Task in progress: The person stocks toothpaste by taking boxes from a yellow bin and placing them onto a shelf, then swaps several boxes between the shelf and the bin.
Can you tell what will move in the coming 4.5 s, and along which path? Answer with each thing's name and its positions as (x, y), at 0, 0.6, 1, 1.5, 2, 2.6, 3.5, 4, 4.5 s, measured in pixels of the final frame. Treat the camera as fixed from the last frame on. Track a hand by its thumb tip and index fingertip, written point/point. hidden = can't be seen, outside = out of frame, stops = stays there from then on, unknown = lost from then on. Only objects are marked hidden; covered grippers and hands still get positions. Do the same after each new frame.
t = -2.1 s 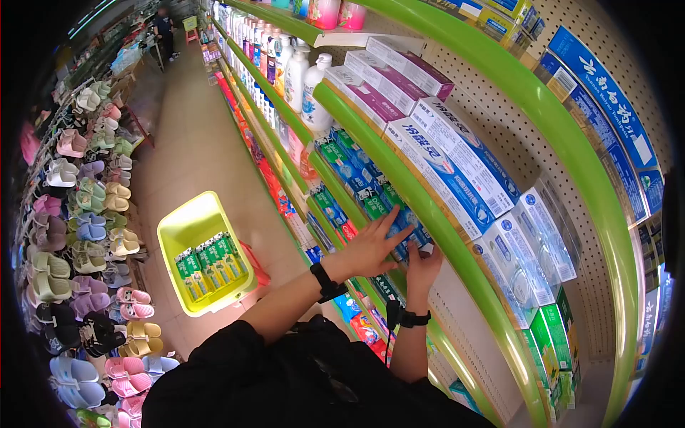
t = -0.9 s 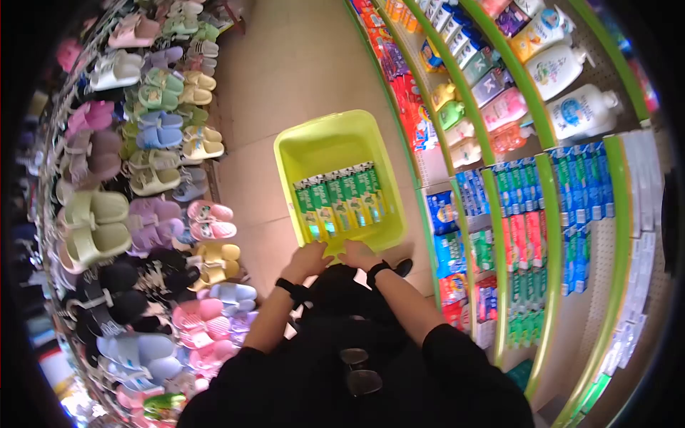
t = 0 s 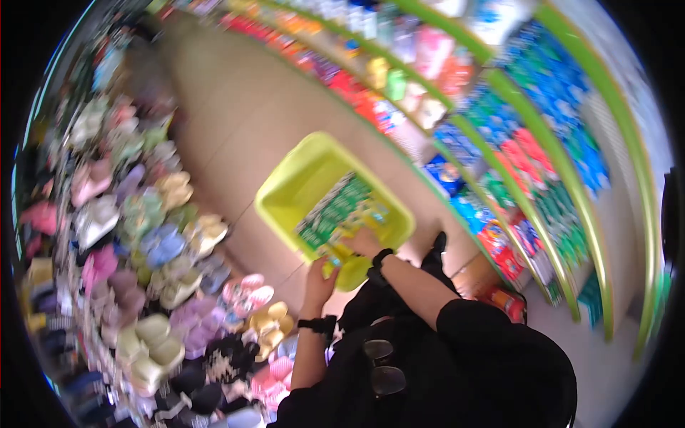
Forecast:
green and yellow Darlie toothpaste box: (340, 227) (439, 249) (523, 263) (618, 247) (606, 225) stops
left hand: (338, 270)/(327, 256) (415, 266)/(417, 241) (501, 272)/(507, 246) (581, 263)/(590, 248) (595, 260)/(615, 240) (600, 260)/(617, 242) (366, 253)/(348, 248) (353, 240)/(327, 237) (337, 237)/(322, 239)
right hand: (339, 241)/(353, 241) (468, 269)/(474, 253) (549, 294)/(560, 272) (616, 281)/(628, 270) (608, 256)/(616, 240) (610, 253)/(621, 238) (454, 265)/(456, 250) (431, 280)/(435, 269) (427, 280)/(431, 269)

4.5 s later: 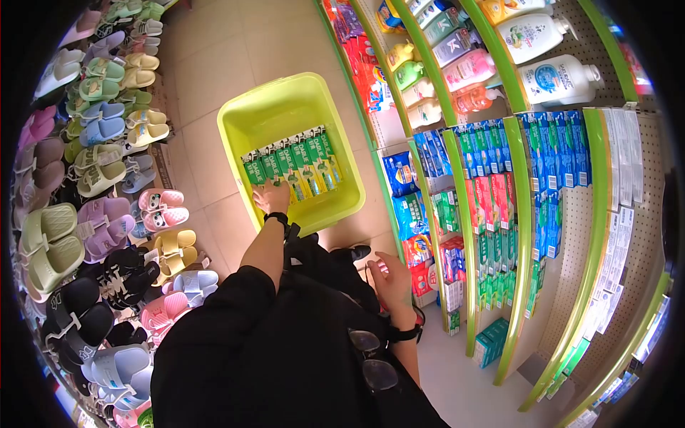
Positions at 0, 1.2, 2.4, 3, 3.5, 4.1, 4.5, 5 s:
green and yellow Darlie toothpaste box: (258, 178) (262, 180) (467, 259) (538, 341) (544, 303) (539, 277) (544, 290) (545, 292)
left hand: (284, 184)/(267, 179) (292, 194)/(277, 180) (442, 298)/(450, 283) (500, 321)/(507, 314) (526, 323)/(544, 314) (522, 315)/(538, 304) (523, 310)/(539, 303) (523, 309)/(538, 302)
right hand: (370, 263)/(378, 254) (361, 267)/(369, 258) (442, 292)/(472, 278) (523, 351)/(540, 346) (544, 308)/(549, 295) (541, 279)/(544, 271) (547, 290)/(546, 282) (544, 292)/(545, 283)

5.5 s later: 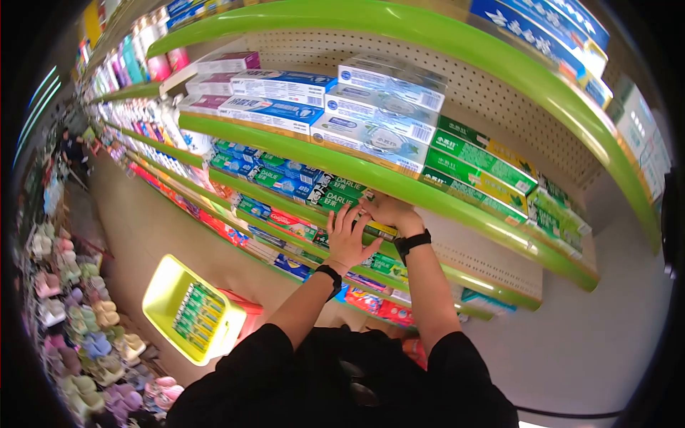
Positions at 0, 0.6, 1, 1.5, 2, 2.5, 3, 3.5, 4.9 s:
green and yellow Darlie toothpaste box: hidden hidden (205, 301) (205, 301) (203, 301) (201, 298) (196, 289) (201, 269) (358, 277)
left hand: (379, 236)/(367, 213) (359, 240)/(352, 221) (249, 279)/(250, 278) (212, 309)/(211, 304) (214, 303)/(210, 296) (211, 305)/(209, 294) (213, 303)/(203, 288) (215, 306)/(210, 282) (336, 285)/(338, 258)
right hand: (360, 201)/(369, 192) (359, 203)/(368, 183) (358, 208)/(361, 198) (252, 284)/(252, 279) (238, 304)/(242, 297) (240, 301)/(244, 296) (235, 299)/(241, 294) (212, 297)/(222, 276) (390, 302)/(390, 268)

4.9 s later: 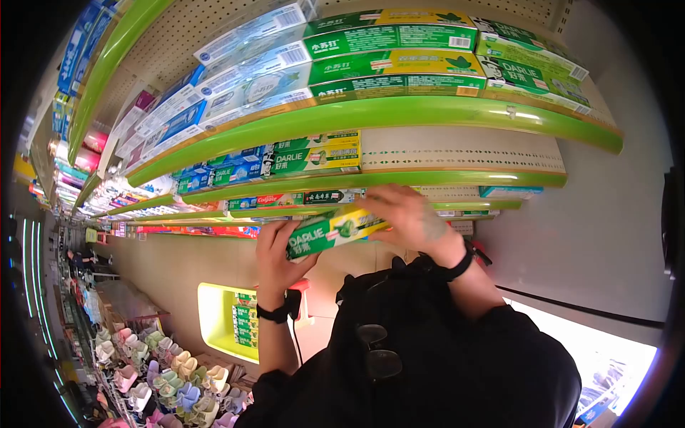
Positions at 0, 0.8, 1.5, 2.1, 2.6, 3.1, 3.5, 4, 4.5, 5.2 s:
green and yellow Darlie toothpaste box: (336, 229) (413, 127) (319, 115) (307, 128) stops
green and yellow Darlie toothpaste box: (250, 313) (250, 313) (250, 313) (250, 313) (250, 313) (250, 313) (249, 313) (253, 312) (231, 311) (232, 262)
left hand: (315, 248)/(299, 222) (349, 169)/(315, 141) (349, 170)/(313, 142) (344, 169)/(312, 142) (282, 237)/(274, 238) (251, 321)/(252, 324) (265, 314)/(243, 307) (260, 314)/(249, 306) (243, 308)/(225, 304) (255, 306)/(228, 282)
right hand: (379, 242)/(358, 207) (438, 146)/(438, 116) (343, 118)/(325, 110) (335, 159)/(328, 139) (315, 229)/(311, 224) (269, 300)/(267, 293) (266, 314)/(267, 306) (264, 312)/(265, 303) (257, 304)/(260, 293) (237, 302)/(235, 265)

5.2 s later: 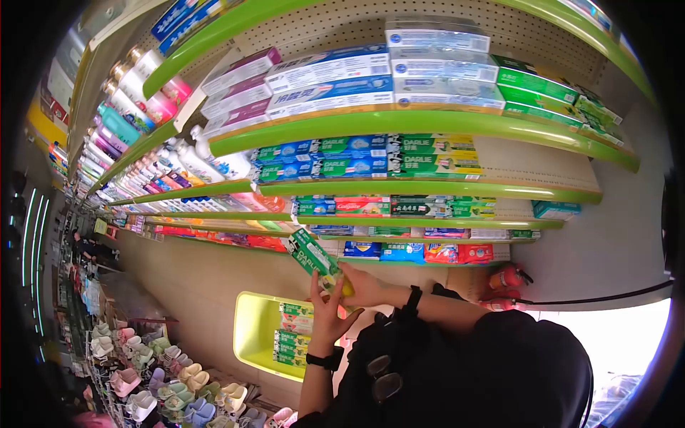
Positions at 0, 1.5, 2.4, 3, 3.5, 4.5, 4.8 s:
green and yellow Darlie toothpaste box: (321, 263) (518, 150) (436, 121) (428, 123) stops
left hand: (359, 309)/(340, 279) (455, 192)/(442, 150) (478, 163)/(448, 138) stops
right hand: (341, 304)/(336, 263) (538, 165)/(542, 148) (448, 119)/(444, 107) (444, 121)/(437, 111) (446, 122)/(440, 113) (445, 119)/(437, 107) (434, 121)/(424, 107)

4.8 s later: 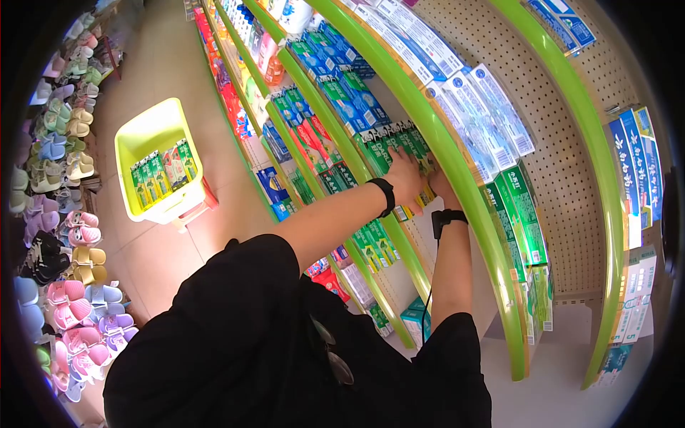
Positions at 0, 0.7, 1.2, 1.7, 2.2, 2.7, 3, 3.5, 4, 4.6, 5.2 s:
green and yellow Darlie toothpaste box: (161, 173) (161, 173) (161, 173) (161, 173) (159, 171) (162, 180) (163, 169) (169, 117) (261, 122) (353, 208) (442, 176)
left hand: (419, 214)/(419, 175) (419, 212)/(418, 173) (377, 178)/(359, 180) (171, 171)/(165, 178) (167, 192)/(163, 167) (168, 189)/(168, 174) (171, 176)/(169, 162) (169, 140)/(170, 110) (238, 161)/(257, 122) (328, 195)/(360, 177) (385, 203)/(395, 180)
right hand: (428, 163)/(434, 149) (419, 165)/(420, 147) (404, 174)/(406, 160) (235, 186)/(237, 174) (188, 174)/(195, 167) (198, 180)/(208, 173) (196, 171)/(206, 167) (171, 147)/(192, 126) (259, 152)/(279, 132) (363, 243)/(387, 217) (453, 195)/(456, 194)

